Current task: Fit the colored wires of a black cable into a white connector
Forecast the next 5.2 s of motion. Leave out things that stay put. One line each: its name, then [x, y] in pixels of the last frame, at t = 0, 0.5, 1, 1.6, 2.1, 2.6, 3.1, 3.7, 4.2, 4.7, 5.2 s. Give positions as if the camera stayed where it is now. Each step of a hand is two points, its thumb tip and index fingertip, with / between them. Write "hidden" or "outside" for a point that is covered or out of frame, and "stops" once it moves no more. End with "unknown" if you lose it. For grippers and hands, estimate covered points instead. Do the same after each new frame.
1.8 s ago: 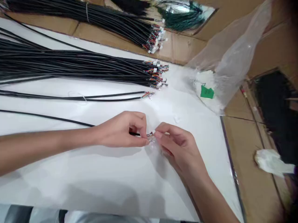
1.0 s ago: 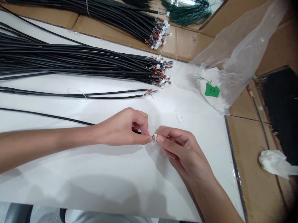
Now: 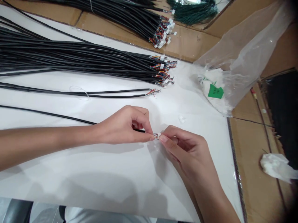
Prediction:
black cable with colored wires: [78, 120] [83, 119] [84, 118] [81, 115] [83, 116] [83, 116] [84, 116] [87, 118] [86, 118] [84, 117] [83, 117]
small white connector: [159, 136] [164, 135] [164, 136] [160, 141] [159, 142] [157, 142] [158, 139] [158, 139] [158, 141] stops
left hand: [155, 139]/[151, 140] [153, 145]/[153, 151] [155, 146]/[155, 150] [158, 148]/[149, 147] [155, 145]/[148, 146] [153, 145]/[146, 147] [148, 141]/[152, 145] [150, 140]/[149, 143] [150, 142]/[149, 145] [147, 143]/[146, 145] [147, 143]/[145, 145]
right hand: [159, 134]/[161, 143] [164, 135]/[163, 141] [163, 136]/[162, 141] [160, 139]/[164, 148] [157, 139]/[160, 149] [156, 144]/[159, 149] [157, 139]/[160, 146] [158, 138]/[162, 147] [158, 139]/[160, 145] [157, 140]/[158, 145] [156, 141]/[158, 149]

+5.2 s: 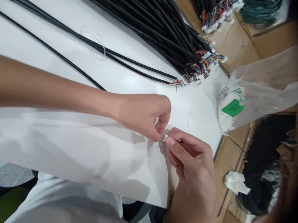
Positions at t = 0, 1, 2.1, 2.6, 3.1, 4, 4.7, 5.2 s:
black cable with colored wires: [88, 77] [79, 69] [84, 74] [85, 77] [78, 73] [78, 70] [70, 60] [76, 63]
small white connector: [166, 138] [163, 137] [169, 133] [167, 133] [177, 128] [172, 119] [175, 116] [176, 117]
left hand: [155, 135]/[153, 136] [156, 134]/[154, 136] [158, 130]/[159, 133] [159, 129]/[159, 131] [162, 126]/[168, 127] [163, 126]/[163, 130] [169, 128]/[163, 128] [170, 129]/[163, 129]
right hand: [166, 136]/[165, 144] [164, 138]/[162, 143] [168, 134]/[168, 135] [165, 136]/[166, 138] [174, 130]/[171, 128] [170, 136]/[167, 133] [171, 132]/[167, 132] [169, 133]/[165, 134]

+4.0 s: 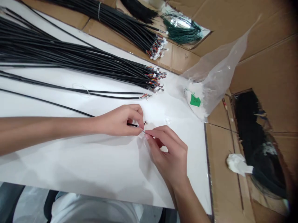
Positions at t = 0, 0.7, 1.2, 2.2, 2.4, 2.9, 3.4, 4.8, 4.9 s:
black cable with colored wires: [75, 110] [71, 107] [74, 108] [80, 110] [82, 109] [84, 110] [85, 110] [81, 111] [82, 111]
small white connector: [146, 123] [146, 120] [147, 121] [148, 133] [148, 134] [148, 133] [148, 133] stops
right hand: [149, 136]/[144, 134] [148, 132]/[146, 133] [147, 134]/[144, 135] [149, 128]/[145, 135] [148, 130]/[147, 140] [149, 130]/[147, 140] [147, 130]/[147, 140] [149, 127]/[147, 138] [149, 128]/[147, 138]

